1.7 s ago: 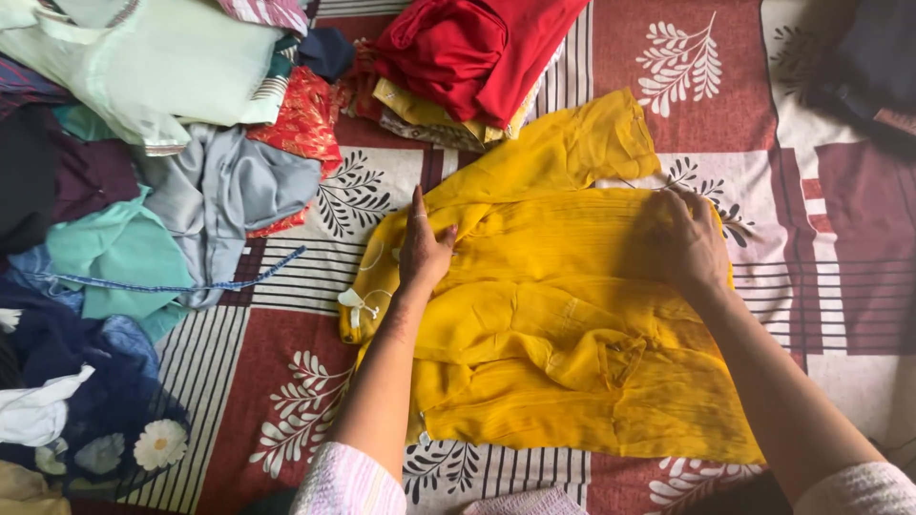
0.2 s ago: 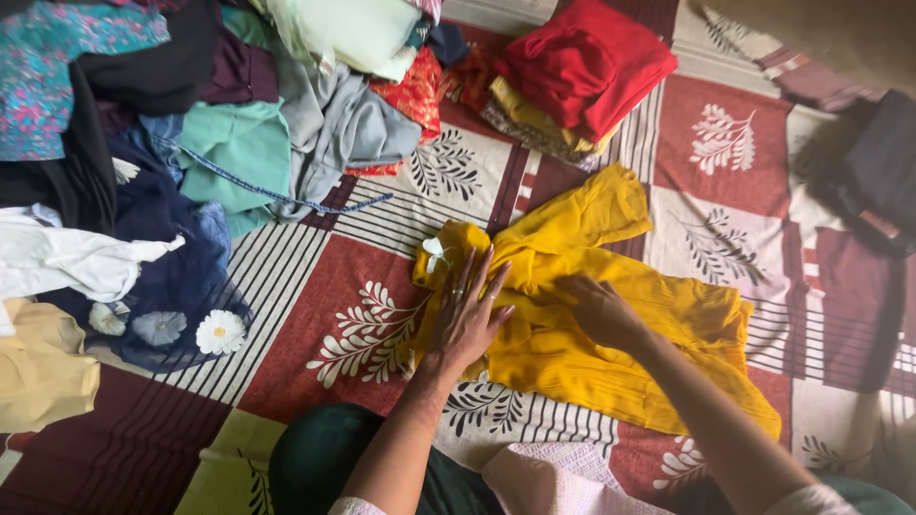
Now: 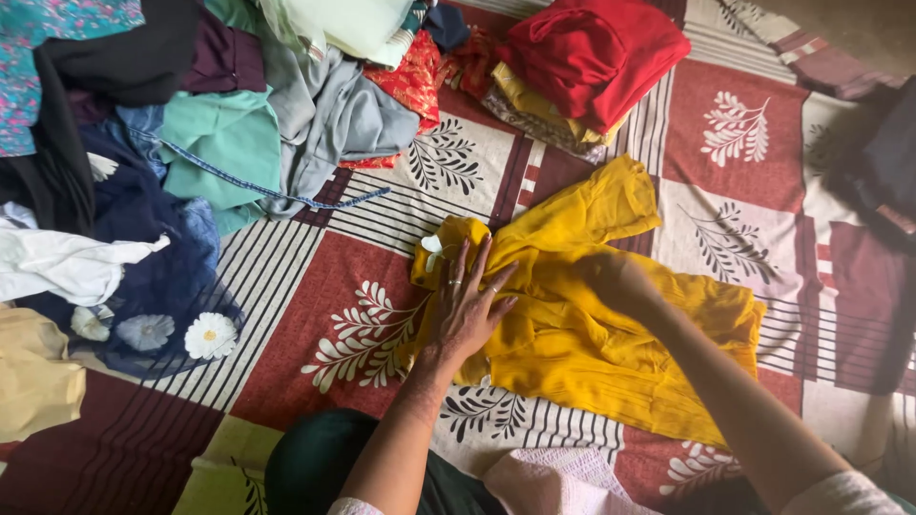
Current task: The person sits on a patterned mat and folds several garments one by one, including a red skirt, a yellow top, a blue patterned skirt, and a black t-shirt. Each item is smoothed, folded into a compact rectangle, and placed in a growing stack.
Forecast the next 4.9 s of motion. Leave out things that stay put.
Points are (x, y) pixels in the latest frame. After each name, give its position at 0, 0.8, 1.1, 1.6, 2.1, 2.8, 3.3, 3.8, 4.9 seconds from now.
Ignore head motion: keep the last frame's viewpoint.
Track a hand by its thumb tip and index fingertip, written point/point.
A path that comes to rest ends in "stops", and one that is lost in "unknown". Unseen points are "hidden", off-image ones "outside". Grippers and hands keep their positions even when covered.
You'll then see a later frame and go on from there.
yellow top: (580, 326) (584, 323) (586, 328) (575, 328) (571, 321) (542, 317) (534, 316) (529, 318) (540, 286)
left hand: (514, 302)/(511, 260) (459, 277)/(446, 256) (443, 293)/(435, 283) (517, 338)/(530, 305) (672, 412)/(680, 361) (645, 382)/(628, 336) (525, 348)/(503, 350) (544, 354)/(506, 336) (534, 331)/(513, 304)
right hand: (587, 275)/(574, 263) (670, 236)/(680, 220) (733, 297)/(709, 297) (726, 363)/(751, 343) (719, 352)/(762, 320) (706, 323)/(695, 299) (608, 335)/(599, 310) (548, 272)/(549, 246) (625, 296)/(607, 257)

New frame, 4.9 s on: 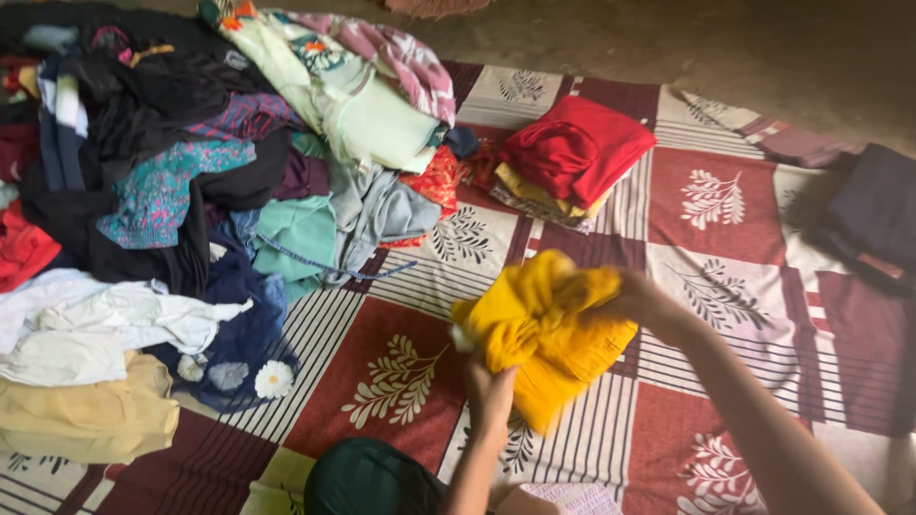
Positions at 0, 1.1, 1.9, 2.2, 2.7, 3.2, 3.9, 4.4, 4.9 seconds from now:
yellow top: (548, 336) (581, 364) (704, 177) (678, 201) stops
blue patterned shorts: (160, 189) (160, 189) (160, 189) (160, 189) (160, 189) (160, 189) (199, 189) (163, 185) (181, 188)
left hand: (520, 354)/(505, 335) (564, 366)/(543, 360) (664, 179)/(630, 154) (638, 271)/(627, 228) (567, 269)/(554, 215) (380, 300)/(346, 257) (231, 229)/(208, 222) (199, 210)/(197, 203) (246, 175)/(245, 166)
right hand: (589, 320)/(574, 292) (638, 372)/(627, 372) (760, 209)/(754, 198) (742, 288)/(774, 265) (613, 252)/(636, 204) (426, 282)/(429, 235) (273, 280)/(248, 247) (284, 276)/(272, 234) (361, 257)/(385, 189)

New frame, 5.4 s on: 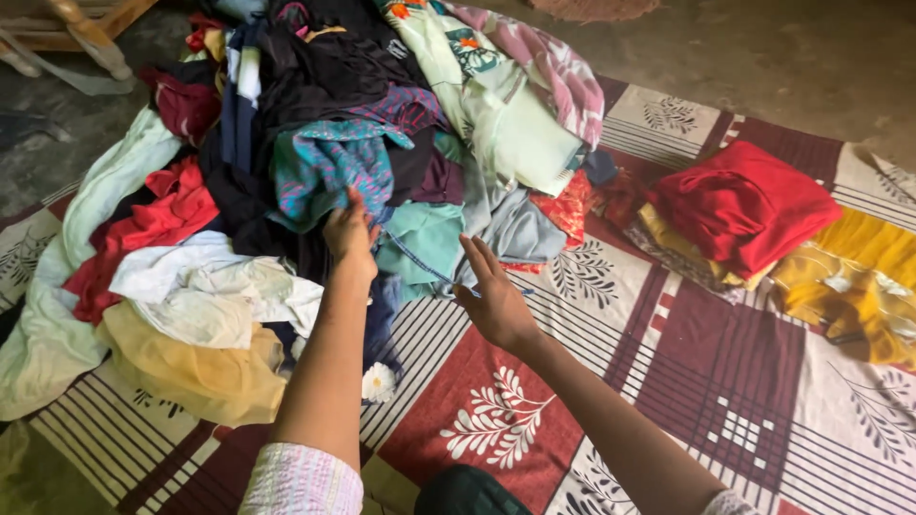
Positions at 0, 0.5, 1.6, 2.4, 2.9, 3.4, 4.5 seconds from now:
blue patterned shorts: (332, 172) (546, 245) (899, 354) (738, 417) (747, 418) (896, 448) (729, 448)
left hand: (352, 187)/(365, 208) (590, 259)/(562, 267) (726, 267)/(747, 239) (636, 498)/(642, 473) (601, 471)/(591, 434) (671, 412)/(697, 359) (551, 392)/(535, 390)
right hand: (455, 291)/(467, 235) (580, 281)/(559, 275) outside outside/(830, 512) outside outside (844, 495)/(867, 463)

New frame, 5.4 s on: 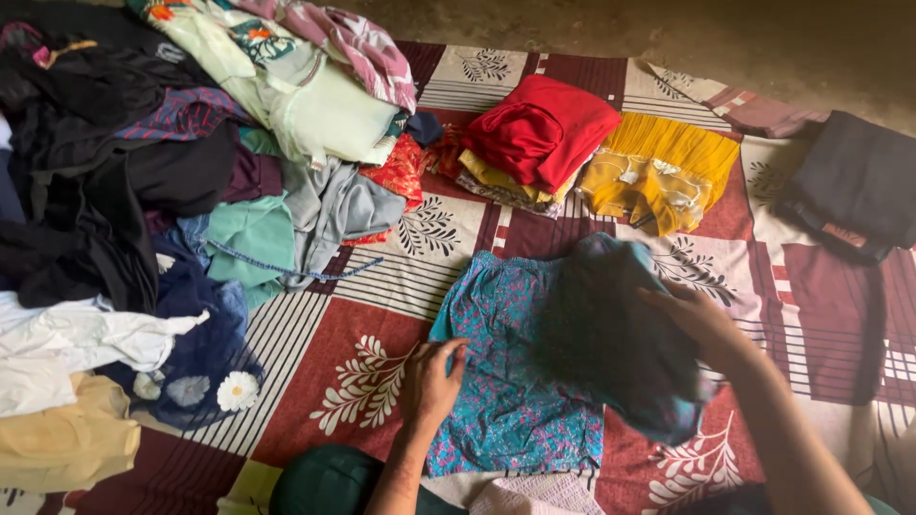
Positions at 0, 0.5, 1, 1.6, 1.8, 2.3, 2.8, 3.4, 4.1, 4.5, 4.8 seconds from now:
blue patterned shorts: (565, 358) (521, 358) (510, 361) (528, 371) (526, 368) (525, 362) (577, 268) (564, 338) (558, 346) (567, 346) (559, 343)
left hand: (463, 353)/(462, 340) (450, 333)/(451, 334) (468, 336)/(436, 330) (474, 337)/(437, 336) (475, 327)/(454, 319) (461, 358)/(440, 342) (467, 318)/(489, 304) (506, 411)/(510, 382) (525, 417)/(519, 375) (538, 405)/(507, 344) (539, 400)/(504, 341)
right hand: (652, 300)/(646, 289) (445, 409)/(453, 361) (523, 357)/(529, 340) (511, 271)/(485, 236) (508, 282)/(477, 262) (584, 249)/(589, 229) (703, 288)/(713, 275) (671, 364)/(679, 335) (548, 339)/(545, 302) (502, 312)/(504, 279) (553, 346)/(566, 307)

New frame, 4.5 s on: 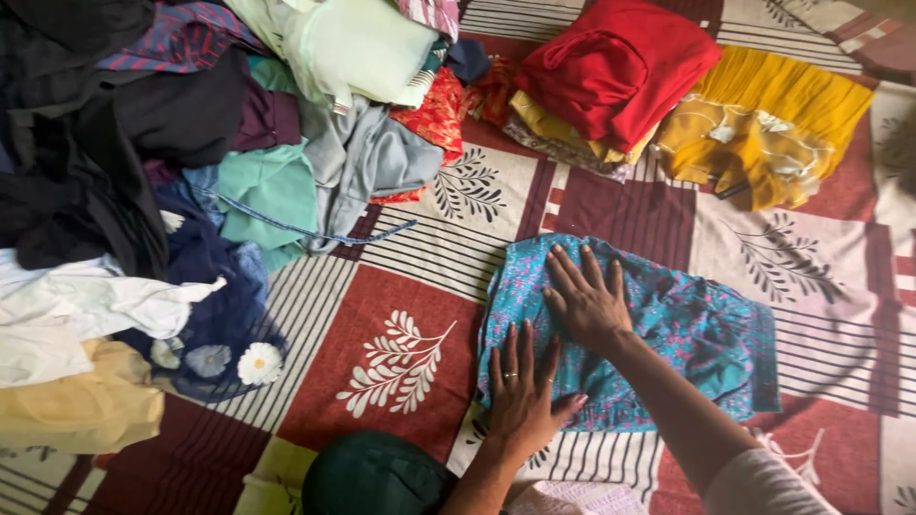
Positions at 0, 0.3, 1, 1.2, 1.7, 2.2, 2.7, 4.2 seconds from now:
blue patterned shorts: (623, 340) (614, 336) (613, 341) (618, 333) (648, 333) (662, 343) (683, 348) (808, 225)
left hand: (582, 403)/(553, 333) (584, 397)/(549, 329) (537, 380)/(489, 332) (525, 349)/(471, 329) (597, 344)/(586, 304) (737, 425)/(709, 339) (696, 392)/(715, 334) (739, 265)/(730, 238)
right hand: (548, 295)/(551, 255) (606, 339)/(625, 295) (675, 388)/(696, 342) (640, 399)/(644, 357) (608, 394)/(606, 354) (729, 358)/(694, 347) (737, 381)/(757, 334) (867, 201)/(851, 210)

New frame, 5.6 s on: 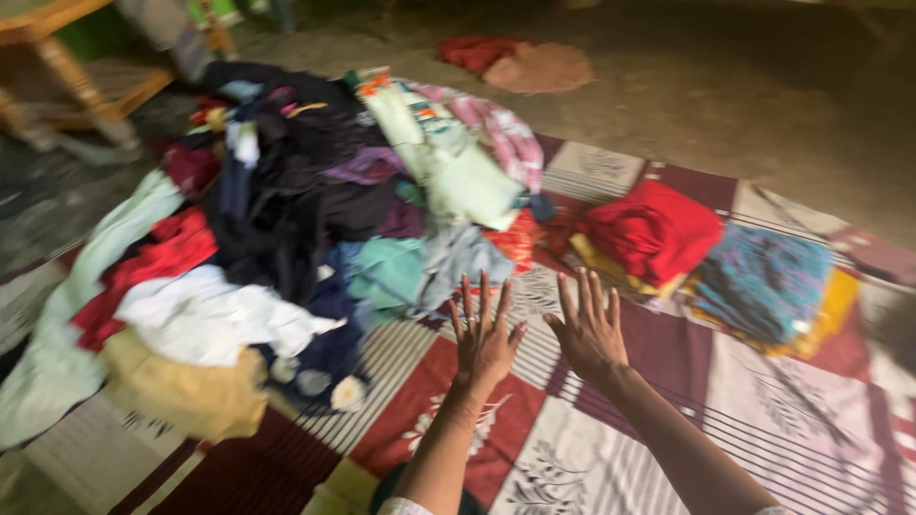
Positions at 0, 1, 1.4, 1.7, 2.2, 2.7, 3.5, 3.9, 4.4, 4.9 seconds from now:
black t-shirt: (293, 236) (293, 236) (311, 235) (309, 230) (342, 255) (615, 342) (654, 395) (732, 416) (675, 419) (631, 394)
left hand: (527, 326)/(505, 280) (374, 304)/(364, 287) (369, 277)/(343, 274) (373, 257)/(397, 259) (466, 296)/(470, 273) (528, 337)/(496, 296) (566, 415)/(564, 396) (620, 429)/(612, 416) (521, 397)/(488, 352) (498, 347)/(504, 350)
right hand: (547, 319)/(563, 275) (417, 329)/(420, 290) (422, 322)/(428, 281) (415, 326)/(442, 268) (463, 265)/(472, 261) (839, 291)/(815, 284) (775, 496)/(781, 468) (844, 488)/(883, 475) (730, 507)/(729, 489) (625, 425)/(624, 396)

